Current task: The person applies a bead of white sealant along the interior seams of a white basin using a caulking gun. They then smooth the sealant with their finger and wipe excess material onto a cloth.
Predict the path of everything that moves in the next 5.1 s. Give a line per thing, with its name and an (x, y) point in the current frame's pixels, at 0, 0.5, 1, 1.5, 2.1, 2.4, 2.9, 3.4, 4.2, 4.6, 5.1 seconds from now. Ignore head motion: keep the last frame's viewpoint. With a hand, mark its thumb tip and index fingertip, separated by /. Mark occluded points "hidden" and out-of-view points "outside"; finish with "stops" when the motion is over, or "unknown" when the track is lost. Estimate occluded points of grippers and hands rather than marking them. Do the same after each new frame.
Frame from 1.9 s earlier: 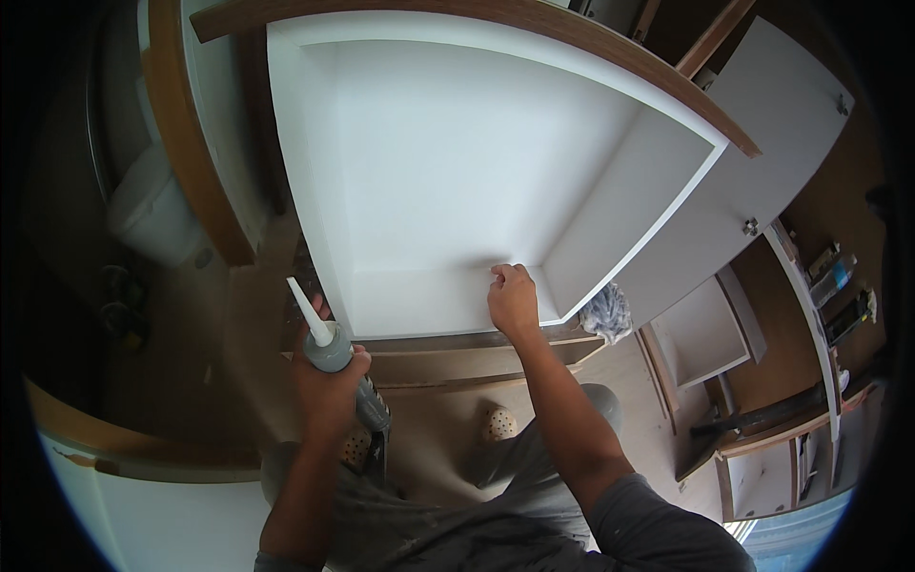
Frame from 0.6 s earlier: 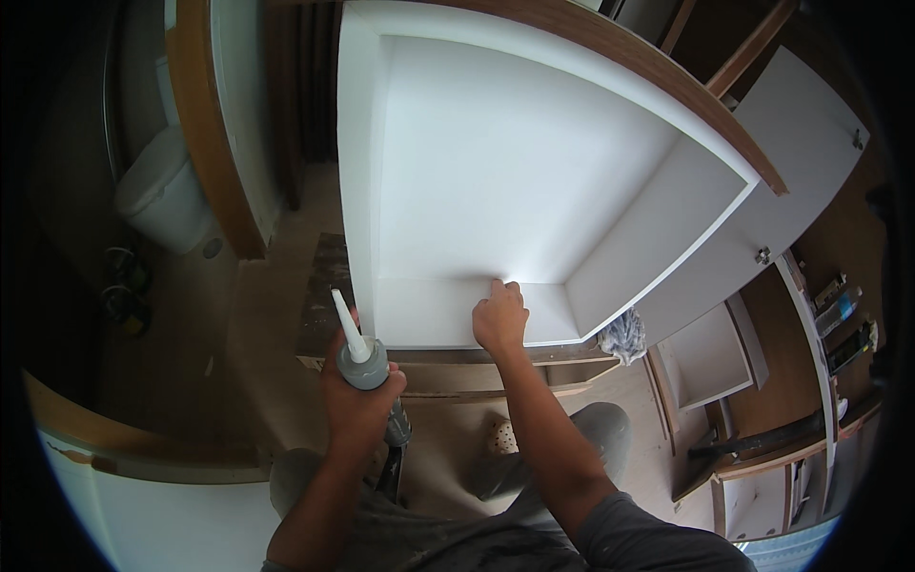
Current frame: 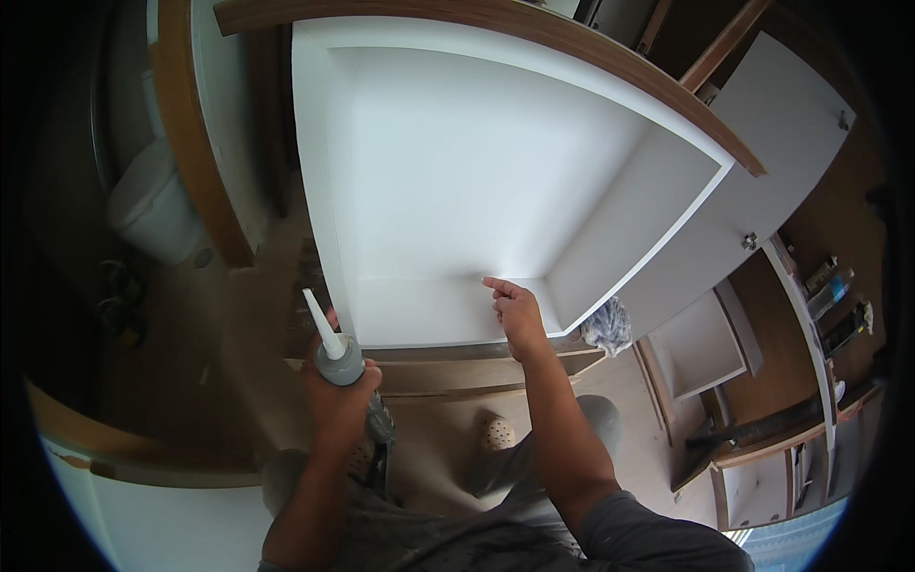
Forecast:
grey caulking gun with sealant tube: (356, 386) (357, 387) (358, 389) (357, 387) (355, 391) (356, 395) (356, 395) (357, 396) (369, 428) (494, 436) (514, 419)
left hand: (374, 372)/(338, 316) (374, 373)/(339, 316) (376, 374)/(338, 317) (375, 372)/(336, 316) (360, 368)/(328, 309) (359, 363)/(326, 306) (357, 360)/(325, 303) (357, 363)/(325, 305) (346, 417)/(300, 356) (472, 464)/(422, 368) (520, 426)/(488, 358)
right hand: (494, 305)/(482, 286) (523, 289)/(513, 281) (504, 292)/(503, 290) (441, 296)/(454, 291) (439, 345)/(425, 315) (614, 339)/(623, 320) (599, 339)/(607, 339) (612, 339)/(616, 341) (543, 426)/(539, 431) (578, 525)/(523, 524) (567, 507)/(553, 523)

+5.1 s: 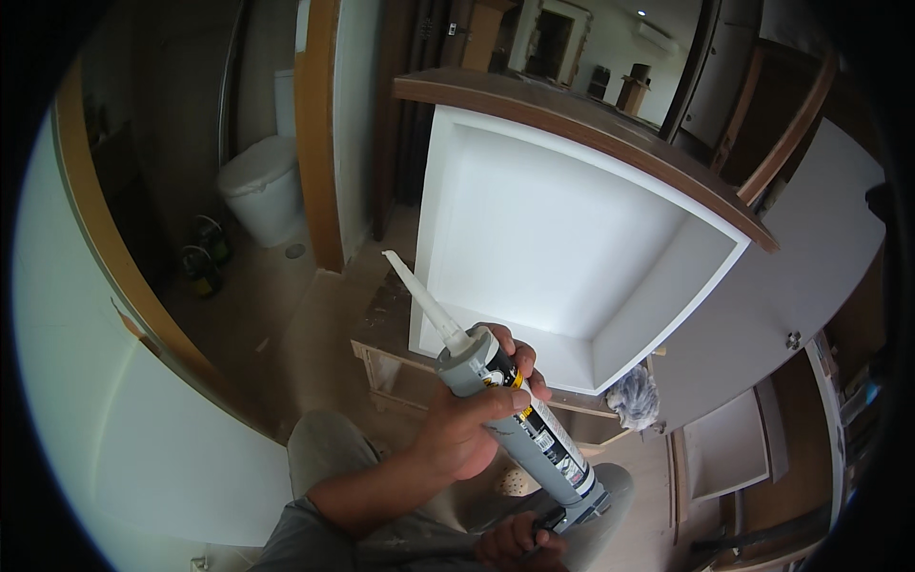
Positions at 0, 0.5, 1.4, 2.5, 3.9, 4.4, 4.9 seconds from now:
grey caulking gun with sealant tube: (520, 422) (511, 419) (479, 453) (413, 385) (417, 390) stops
left hand: (518, 405)/(509, 348) (510, 399)/(495, 346) (515, 467)/(506, 412) (430, 370)/(401, 316) (433, 377)/(406, 324) (430, 377)/(402, 324) (426, 373)/(402, 321)
right hand: (543, 533)/(527, 548) (538, 520)/(506, 523) (482, 413)/(491, 386) (578, 359)/(579, 347) (551, 352)/(556, 350) (512, 343)/(521, 343) (518, 376)/(513, 349)

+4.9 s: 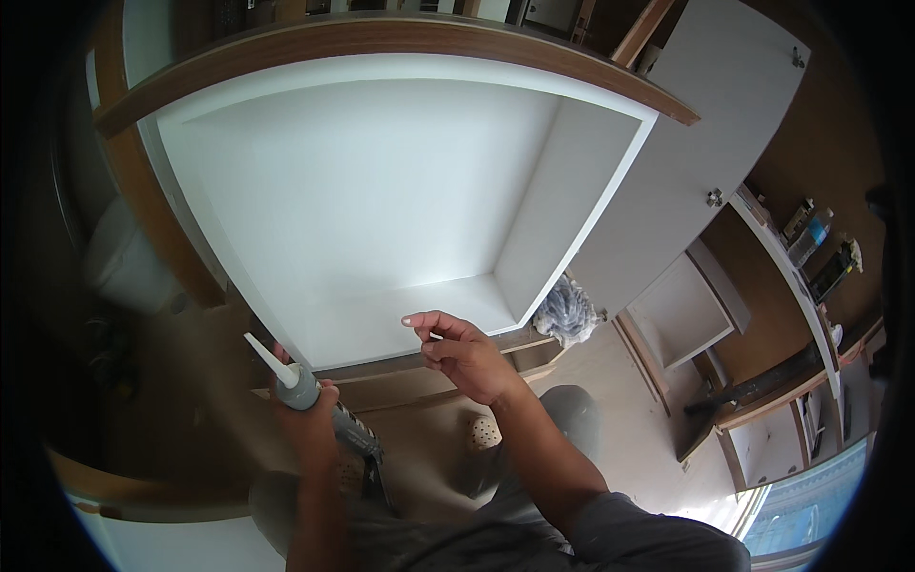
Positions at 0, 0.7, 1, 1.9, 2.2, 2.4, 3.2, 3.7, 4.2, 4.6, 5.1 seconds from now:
grey caulking gun with sealant tube: (333, 415) (331, 420) (331, 419) (332, 415) (334, 417) (339, 418) (405, 480) (430, 480) stops
left hand: (331, 392)/(281, 348) (327, 389)/(279, 344) (326, 387)/(278, 342) (329, 386)/(280, 341) (325, 386)/(283, 346) (334, 394)/(293, 351) (389, 480)/(312, 393) (413, 480)/(341, 395) (429, 480)/(350, 399) (422, 482)/(347, 402) (423, 487)/(343, 405)
right hand: (426, 351)/(407, 324) (570, 333)/(571, 322) (567, 324)/(574, 318) (563, 337)/(575, 336) (564, 356)/(574, 349) (563, 384)/(571, 370) (594, 398)/(600, 398) (597, 400)/(605, 379) (583, 415)/(604, 394) (577, 411)/(600, 390) (588, 427)/(600, 394)

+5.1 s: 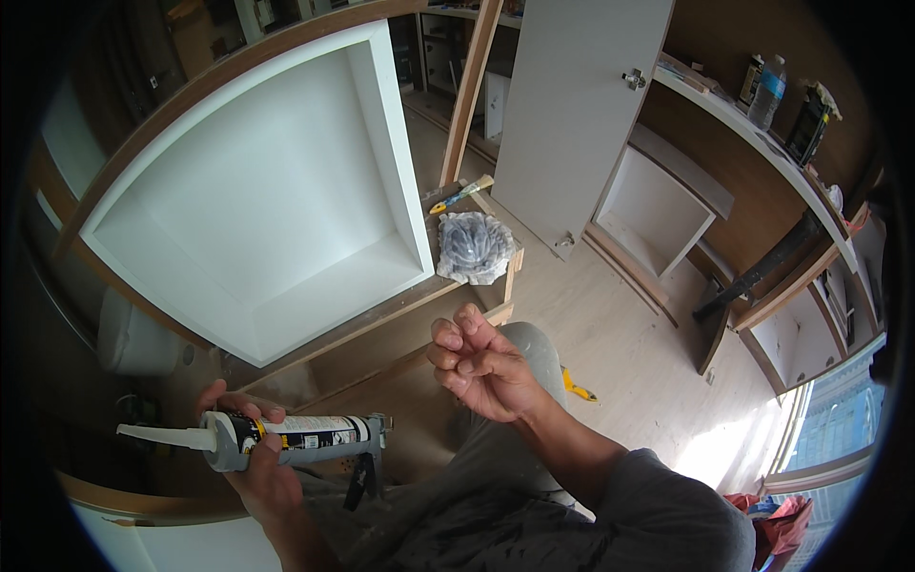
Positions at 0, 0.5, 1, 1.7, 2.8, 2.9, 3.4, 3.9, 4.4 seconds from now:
grey caulking gun with sealant tube: (297, 439) (236, 456) (291, 435) (309, 434) (336, 447) (336, 447) (338, 403) (257, 401) (260, 403)
left hand: (275, 438)/(217, 380) (145, 507)/(109, 455) (224, 460)/(178, 409) (243, 455)/(201, 410) (367, 423)/(329, 401) (367, 421)/(329, 399) (353, 386)/(325, 363) (251, 381)/(212, 356) (261, 385)/(225, 354)
right hand: (466, 369)/(471, 330) (415, 437)/(407, 426) (459, 482)/(439, 494) (452, 479)/(462, 492) (276, 455)/(237, 420) (276, 450)/(240, 418) (302, 352)/(284, 329) (408, 261)/(419, 242) (405, 259)/(417, 264)

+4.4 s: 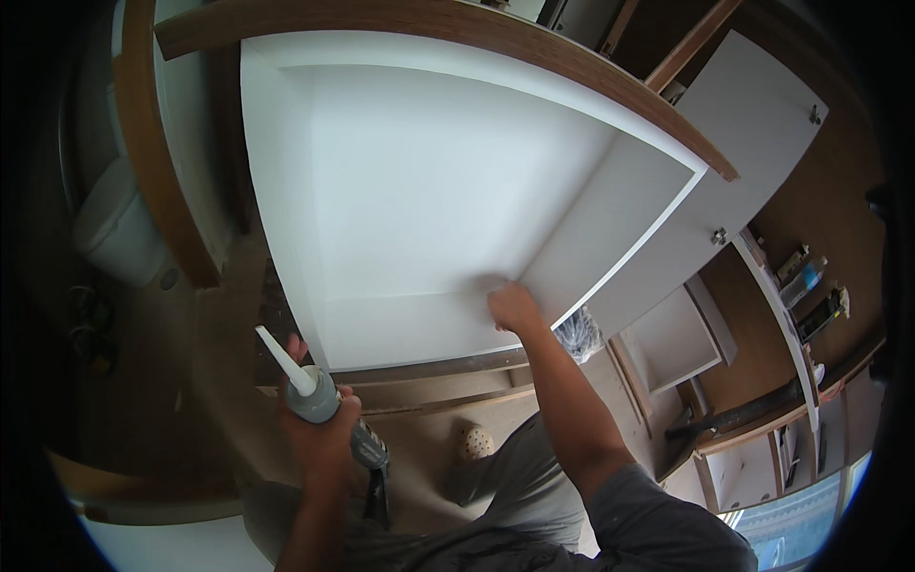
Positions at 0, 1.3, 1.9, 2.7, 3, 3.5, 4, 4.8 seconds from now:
grey caulking gun with sealant tube: (339, 422) (330, 415) (330, 414) (326, 412) (322, 416) (313, 422) stops
left hand: (352, 403)/(298, 342) (340, 398)/(298, 340) (339, 397)/(297, 341) (328, 385)/(292, 328) (309, 388)/(272, 332) (298, 396)/(260, 344) stops
right hand: (497, 311)/(503, 320) (481, 316)/(490, 302) (460, 306)/(482, 292) (576, 363)/(576, 346) (573, 355)/(575, 339) (568, 353)/(574, 354) (574, 363)/(582, 354) (607, 360)/(611, 349)

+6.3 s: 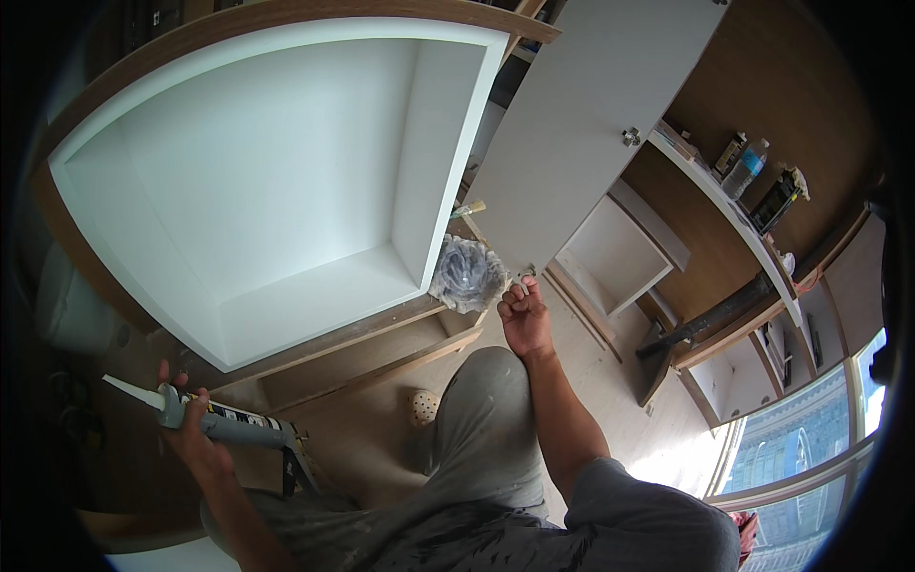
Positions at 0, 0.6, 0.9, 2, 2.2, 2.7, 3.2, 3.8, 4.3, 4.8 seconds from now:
right hand: (515, 308)/(526, 281) (515, 307)/(527, 281) (516, 309)/(528, 282) (512, 297)/(525, 282) (502, 293)/(511, 289) (486, 297)/(498, 303) (504, 288)/(507, 278) (512, 238)/(512, 235) (522, 225)/(497, 224) (509, 262)/(504, 261)

